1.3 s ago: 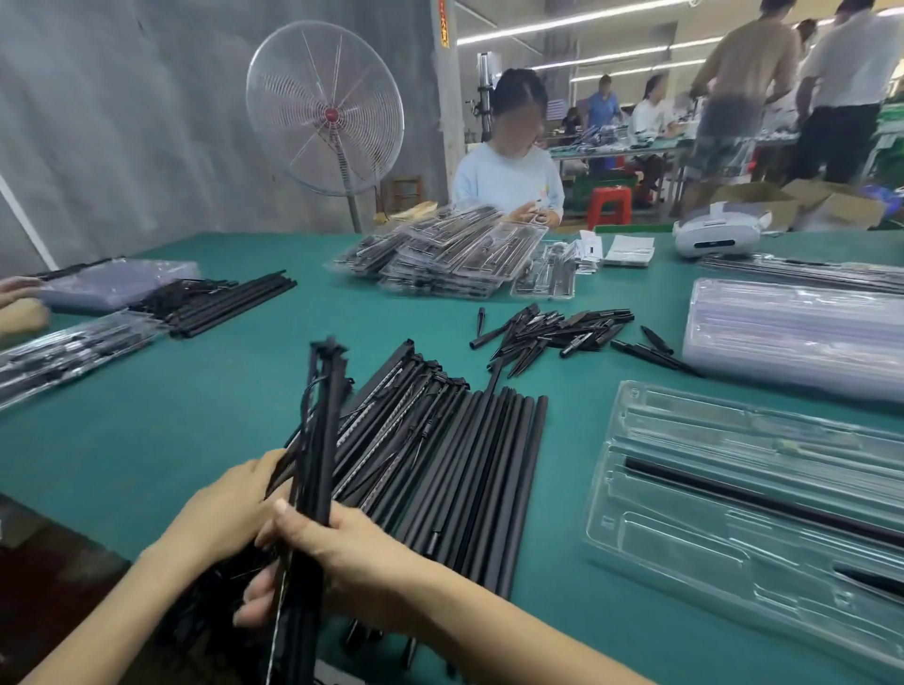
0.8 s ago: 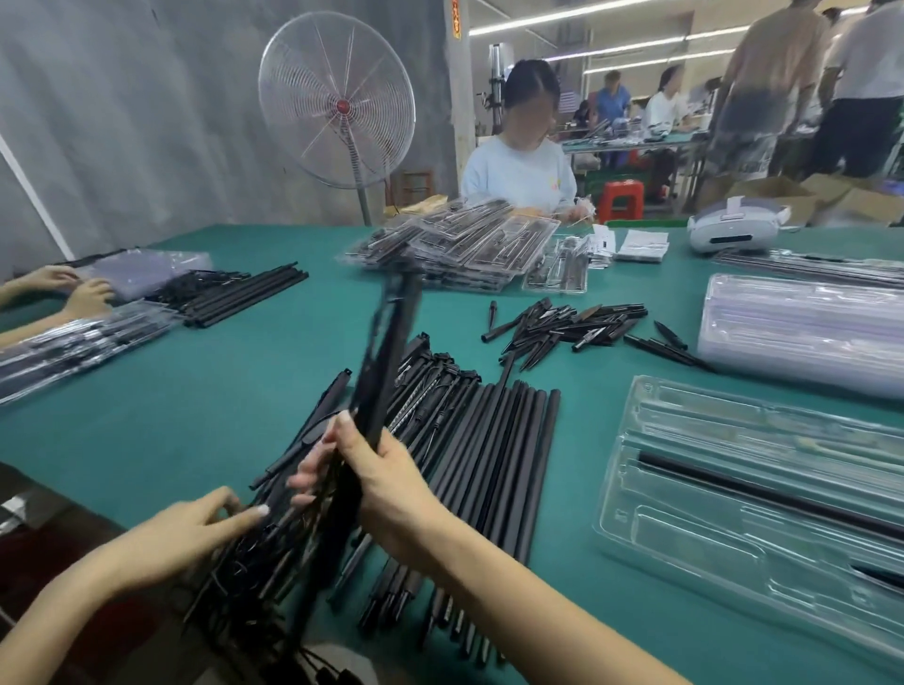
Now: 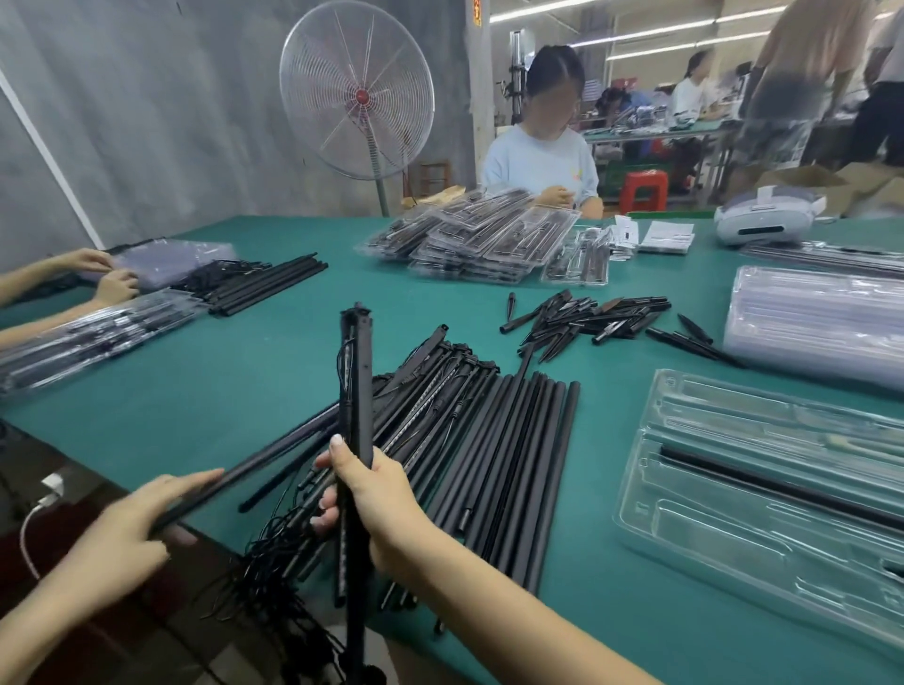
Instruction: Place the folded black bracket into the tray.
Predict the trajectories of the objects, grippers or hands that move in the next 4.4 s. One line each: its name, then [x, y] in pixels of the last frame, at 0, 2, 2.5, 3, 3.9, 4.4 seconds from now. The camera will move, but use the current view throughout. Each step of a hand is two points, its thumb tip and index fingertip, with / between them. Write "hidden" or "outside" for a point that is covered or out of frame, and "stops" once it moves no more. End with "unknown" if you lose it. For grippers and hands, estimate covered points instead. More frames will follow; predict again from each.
folded black bracket: [356, 466] hidden hidden hidden outside outside
black controller with cable: [367, 675] hidden hidden hidden outside outside
folded black bracket: [254, 463] [311, 450] hidden hidden hidden hidden

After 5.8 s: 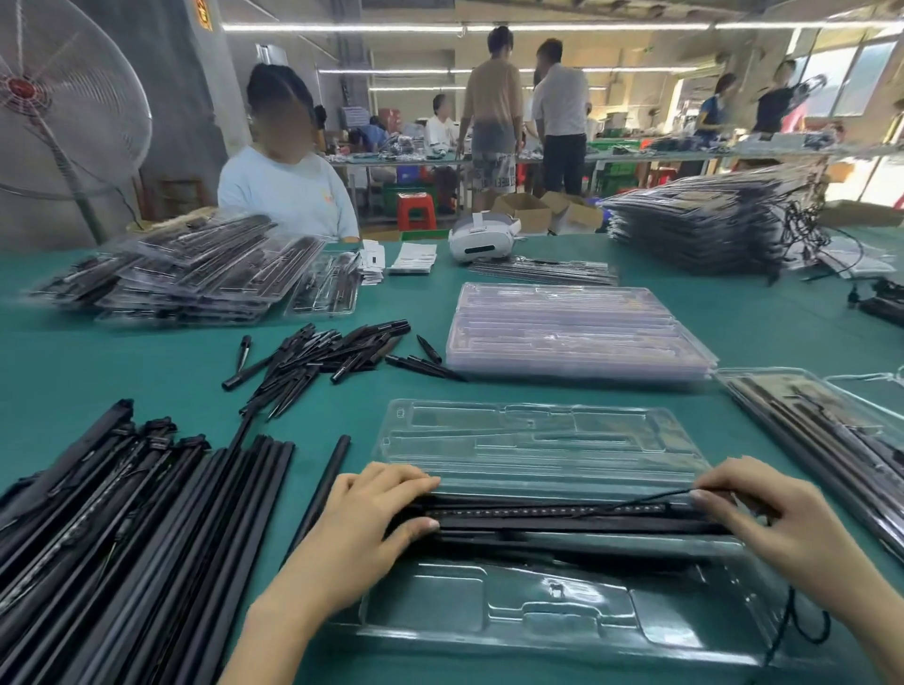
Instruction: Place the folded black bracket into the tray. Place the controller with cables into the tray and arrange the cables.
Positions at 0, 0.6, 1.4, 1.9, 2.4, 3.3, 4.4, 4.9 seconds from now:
folded black bracket: [558, 520] [573, 530] [556, 462] [556, 501] [559, 513] [528, 542] [545, 543] [533, 538]
black controller with cable: [788, 624] [779, 610] [768, 607] [755, 609] [744, 605] [752, 617] [802, 630] [839, 659]
left hand: [442, 523]/[453, 478] [454, 528]/[448, 510] [413, 476]/[450, 456] [406, 476]/[451, 466] [407, 490]/[446, 481] [374, 502]/[390, 475] [398, 503]/[416, 460] [527, 543]/[546, 497]
right hand: [692, 507]/[692, 507] [691, 480]/[694, 477] [709, 463]/[747, 443] [689, 463]/[696, 464] [687, 460]/[704, 486] [672, 477]/[688, 504] [683, 492]/[710, 525] [680, 527]/[753, 558]

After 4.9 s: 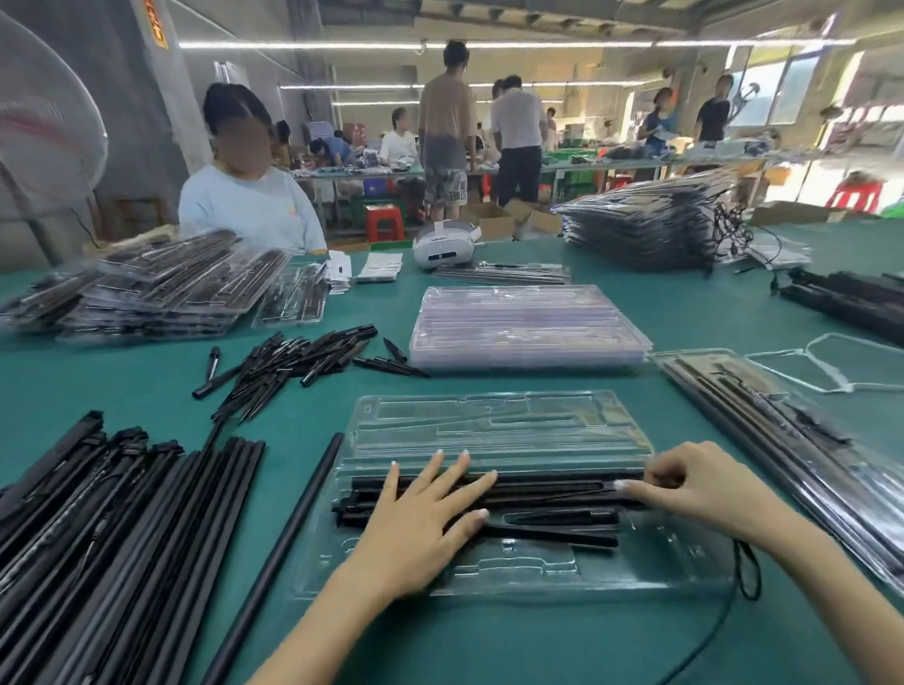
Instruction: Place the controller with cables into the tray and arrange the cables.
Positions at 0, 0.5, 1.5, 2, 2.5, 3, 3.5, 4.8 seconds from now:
black controller with cable: [740, 579] [741, 602] [501, 605] [477, 560] [491, 561] [524, 575] [531, 577] [514, 578]
left hand: [482, 509]/[498, 469] [477, 500]/[487, 452] [446, 610]/[442, 555] [270, 542]/[255, 533] [493, 554]/[506, 517] [525, 581]/[509, 579] [525, 630]/[531, 599] [543, 530]/[537, 460]
right hand: [612, 484]/[673, 505] [627, 486]/[649, 460] [731, 542]/[695, 559] [733, 539]/[698, 562] [750, 560]/[701, 565] [764, 552]/[714, 564] [735, 539]/[709, 561] [744, 560]/[721, 517]

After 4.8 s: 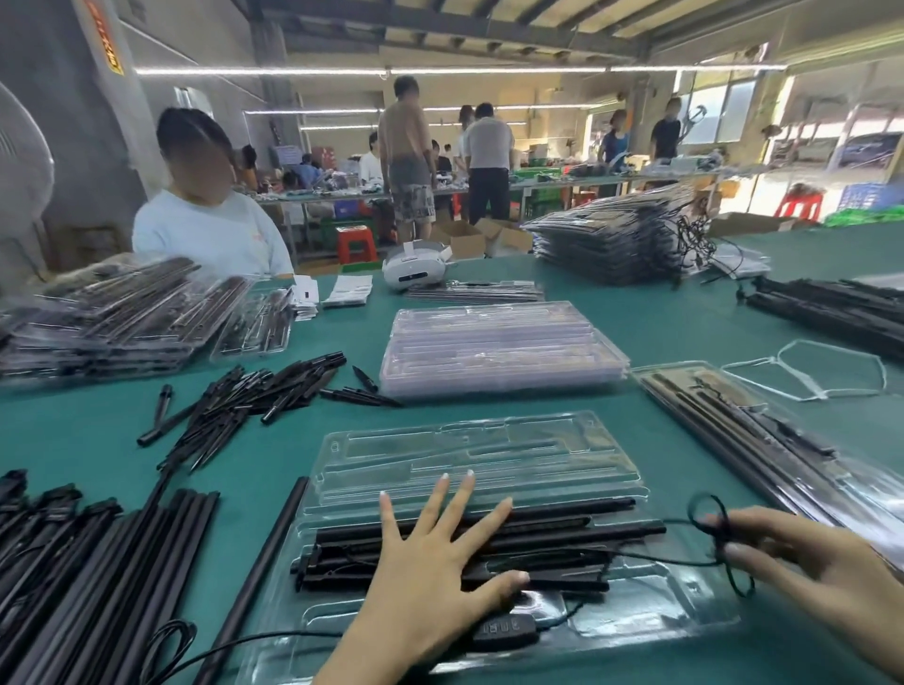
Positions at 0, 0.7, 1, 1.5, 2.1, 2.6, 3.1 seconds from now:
black controller with cable: [501, 633] [509, 639] [514, 634] [617, 575] [617, 578] [623, 569] [607, 617]
left hand: [529, 580]/[519, 498] [543, 602]/[566, 532] [534, 592]/[567, 528] [537, 576]/[566, 586] [571, 621]/[575, 583] [585, 607]/[598, 597] [614, 621]/[616, 594]
right hand: [747, 599]/[719, 552] [714, 536]/[676, 501] [734, 483]/[668, 470] [700, 530]/[646, 506] [652, 584]/[641, 577] [618, 627]/[608, 619] [626, 635]/[632, 579]

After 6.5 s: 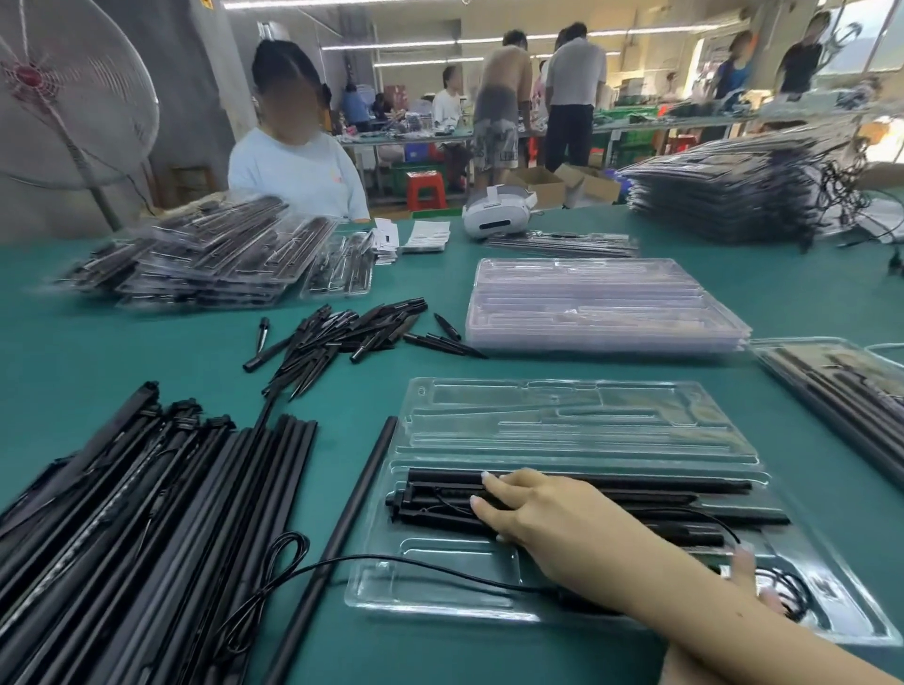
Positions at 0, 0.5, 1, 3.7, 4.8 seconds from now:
clear plastic tray with hinged lid: [579, 491] [579, 491] [579, 491] [584, 517] [580, 516]

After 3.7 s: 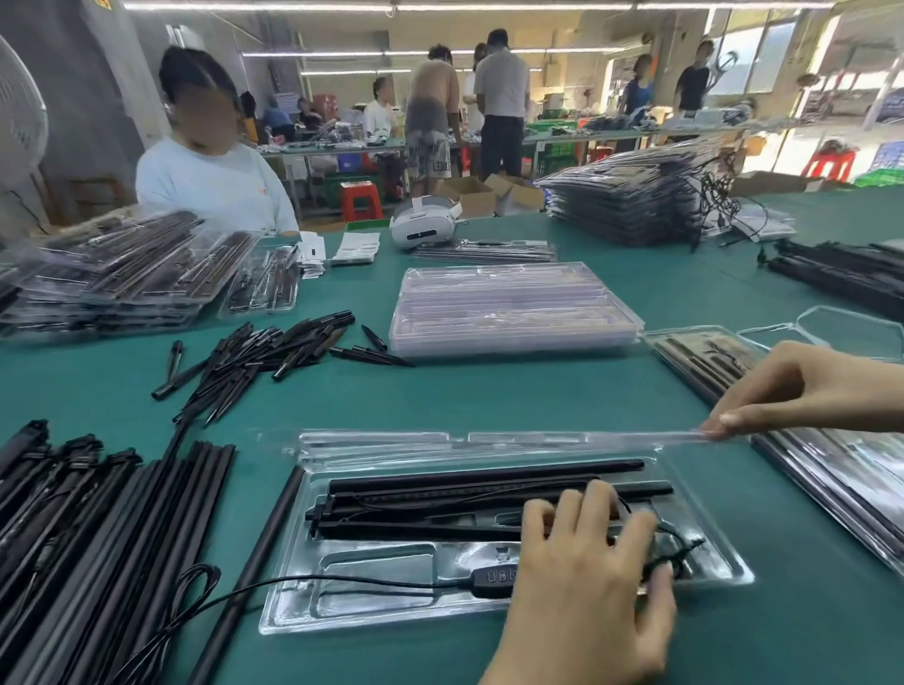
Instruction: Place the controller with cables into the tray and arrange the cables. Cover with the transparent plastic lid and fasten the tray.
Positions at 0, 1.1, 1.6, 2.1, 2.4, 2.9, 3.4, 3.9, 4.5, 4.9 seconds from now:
clear plastic tray with hinged lid: [494, 508] [487, 506] [486, 503] [499, 517] [497, 516] [495, 515] [498, 482] stops
left hand: [668, 588]/[649, 553] [614, 481]/[673, 421] [609, 472]/[642, 460] [552, 421]/[551, 409] [568, 462]/[554, 460] [561, 454]/[553, 461] [488, 406]/[529, 352] [486, 425]/[522, 354] [471, 418]/[515, 351] [476, 410]/[521, 351]
right hand: [725, 430]/[698, 437] [711, 421]/[707, 437] [658, 402]/[646, 410] [648, 424]/[648, 435] [647, 443]/[643, 448] [643, 443]/[644, 449] [596, 395]/[581, 341] [583, 373]/[574, 342] [579, 373]/[572, 342] [576, 369]/[560, 327]

